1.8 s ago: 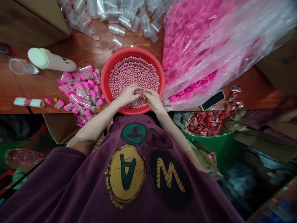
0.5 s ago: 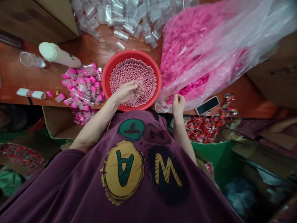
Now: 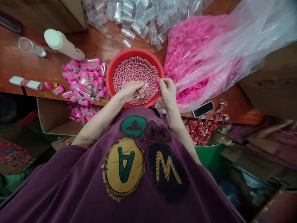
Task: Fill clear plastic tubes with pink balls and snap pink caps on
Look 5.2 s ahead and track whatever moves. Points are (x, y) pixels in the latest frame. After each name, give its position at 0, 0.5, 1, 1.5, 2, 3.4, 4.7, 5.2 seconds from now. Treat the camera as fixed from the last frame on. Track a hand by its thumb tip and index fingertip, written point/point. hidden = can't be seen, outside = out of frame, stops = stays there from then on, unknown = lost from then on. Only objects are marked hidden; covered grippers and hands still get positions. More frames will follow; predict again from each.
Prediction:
clear plastic tube: (144, 88) (141, 87) (142, 88) (140, 86) (145, 82) (150, 87) (149, 89) (144, 90)
pink cap: (158, 82) (146, 83) (147, 82) (152, 83) (157, 92) (153, 80) (152, 85) (146, 86)
left hand: (146, 82)/(146, 86) (142, 82)/(144, 86) (142, 84)/(146, 84) (142, 90)/(143, 86) (148, 85)/(147, 81) (153, 83)/(149, 82) (154, 85)/(152, 84) (147, 87)/(146, 86)
right hand: (159, 78)/(157, 81) (147, 83)/(145, 83) (149, 81)/(147, 81) (154, 82)/(152, 82) (160, 91)/(158, 91) (156, 83)/(150, 81) (142, 95)/(149, 78) (138, 98)/(144, 80)

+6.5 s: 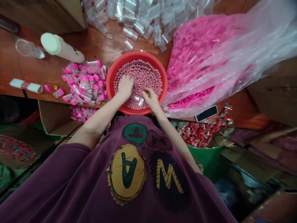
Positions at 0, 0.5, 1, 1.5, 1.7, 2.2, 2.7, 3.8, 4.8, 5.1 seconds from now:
clear plastic tube: (138, 100) (143, 84) (143, 90) (134, 84) (138, 85) (147, 86) (146, 95) (145, 98) (150, 110) (149, 102)
pink cap: hidden hidden hidden hidden hidden hidden hidden (156, 89) (157, 105) (153, 93)
left hand: (131, 83)/(134, 82) (145, 90)/(147, 82) (146, 94)/(143, 83) (137, 86)/(139, 82) (137, 80)/(140, 83) (148, 91)/(150, 84) (145, 86)/(152, 89) (145, 87)/(152, 91) (159, 106)/(155, 108) (152, 91)/(151, 98)
right hand: (140, 90)/(142, 90) (148, 95)/(146, 94) (145, 87)/(146, 85) (144, 97)/(144, 100) (168, 104)/(166, 106) (175, 99)/(175, 97) (183, 107)/(183, 105) (157, 90)/(155, 87) (161, 87)/(149, 87) (145, 106)/(149, 86)

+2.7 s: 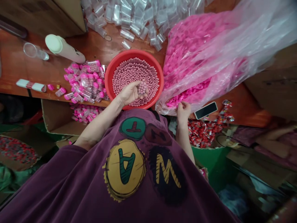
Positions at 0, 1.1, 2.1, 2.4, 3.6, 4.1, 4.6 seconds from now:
clear plastic tube: (142, 89) (142, 92) (146, 101) (145, 94) (140, 98) (114, 91) (114, 89)
pink cap: hidden (152, 83) (154, 98) (149, 87) (140, 92) (116, 85) (114, 83)
left hand: (142, 81)/(149, 85) (142, 82)/(149, 86) (155, 98)/(151, 101) (149, 85)/(147, 92) (139, 92)/(138, 95) (116, 87)/(117, 91) (115, 84)/(115, 88)
right hand: (181, 103)/(181, 102) (153, 83)/(152, 82) (155, 79)/(145, 82) (141, 98)/(145, 80) (136, 102)/(140, 89) (122, 96)/(123, 81) (130, 95)/(130, 83)

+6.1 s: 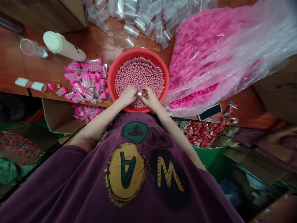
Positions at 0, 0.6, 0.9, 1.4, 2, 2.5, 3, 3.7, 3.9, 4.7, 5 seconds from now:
clear plastic tube: (140, 94) (142, 88) (144, 85) (141, 91) (137, 96) (137, 98) (142, 94) (146, 102) (146, 103) (157, 99) (154, 97)
pink cap: hidden hidden hidden hidden hidden hidden hidden hidden hidden (174, 87) (158, 86)
left hand: (135, 94)/(137, 93) (144, 84)/(147, 86) (142, 90)/(145, 84) (141, 92)/(145, 92) (140, 87)/(139, 95) (142, 88)/(139, 97) (141, 87)/(145, 92) (149, 90)/(148, 96) (148, 90)/(147, 96) (155, 98)/(161, 88) (158, 90)/(159, 87)
right hand: (142, 96)/(140, 88) (140, 103)/(137, 100) (150, 97)/(146, 94) (144, 93)/(140, 82) (139, 98)/(142, 94) (138, 102)/(144, 98) (156, 93)/(156, 90) (180, 101)/(177, 102) (175, 101)/(174, 103) (173, 93)/(171, 84) (161, 89)/(157, 81)

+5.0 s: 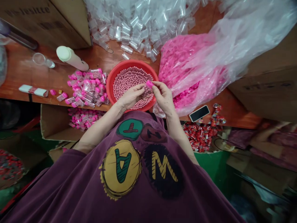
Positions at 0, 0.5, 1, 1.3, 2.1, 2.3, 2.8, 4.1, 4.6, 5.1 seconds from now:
clear plastic tube: (146, 90) (148, 91) (148, 94) (148, 94) (145, 95) (144, 96) (146, 97) (70, 112) hidden hidden
pink cap: (149, 84) (154, 86) (151, 89) (150, 90) (148, 92) (147, 93) (147, 92) hidden hidden hidden
clear plastic tube: hidden (126, 93) (126, 93) (126, 93) (126, 93) (126, 93) (126, 93) (127, 94) (134, 93) (133, 87)
left hand: (149, 87)/(150, 86) (150, 87)/(150, 87) (150, 89)/(150, 90) (151, 90)/(150, 91) (150, 91)/(149, 92) (149, 93)/(147, 93) (150, 91)/(147, 93) (77, 107)/(84, 101) (129, 96)/(134, 90) (122, 94)/(126, 95)
right hand: (152, 85)/(149, 82) (156, 87)/(150, 82) (151, 93)/(148, 87) (151, 94)/(148, 88) (150, 96)/(145, 89) (151, 93)/(152, 84) (141, 100)/(145, 89) (127, 97)/(129, 93) (134, 98)/(133, 88) (136, 96)/(132, 92)

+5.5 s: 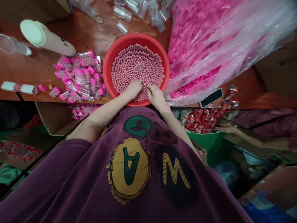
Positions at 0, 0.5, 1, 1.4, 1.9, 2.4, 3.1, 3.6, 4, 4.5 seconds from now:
clear plastic tube: (140, 83) (145, 80) (144, 85) (135, 83) (148, 89) (151, 91) (154, 86) (156, 87) (163, 76) (159, 83)
pink cap: hidden hidden hidden hidden hidden hidden (183, 85) (167, 92) (176, 69) (167, 76)
left hand: (138, 87)/(141, 88) (146, 87)/(148, 82) (144, 79)/(146, 83) (140, 72)/(139, 82) (155, 85)/(151, 85) (157, 90)/(157, 87) (165, 88)/(160, 82) (165, 90)/(158, 83) (166, 82)/(165, 76) (169, 83)/(163, 81)
right hand: (147, 89)/(144, 86) (153, 79)/(148, 75) (150, 86)/(144, 80) (144, 87)/(143, 83) (176, 95)/(174, 91) (177, 92)/(176, 89) (188, 85)/(189, 83) (159, 91)/(160, 88) (178, 76)/(172, 72) (172, 80)/(166, 77)

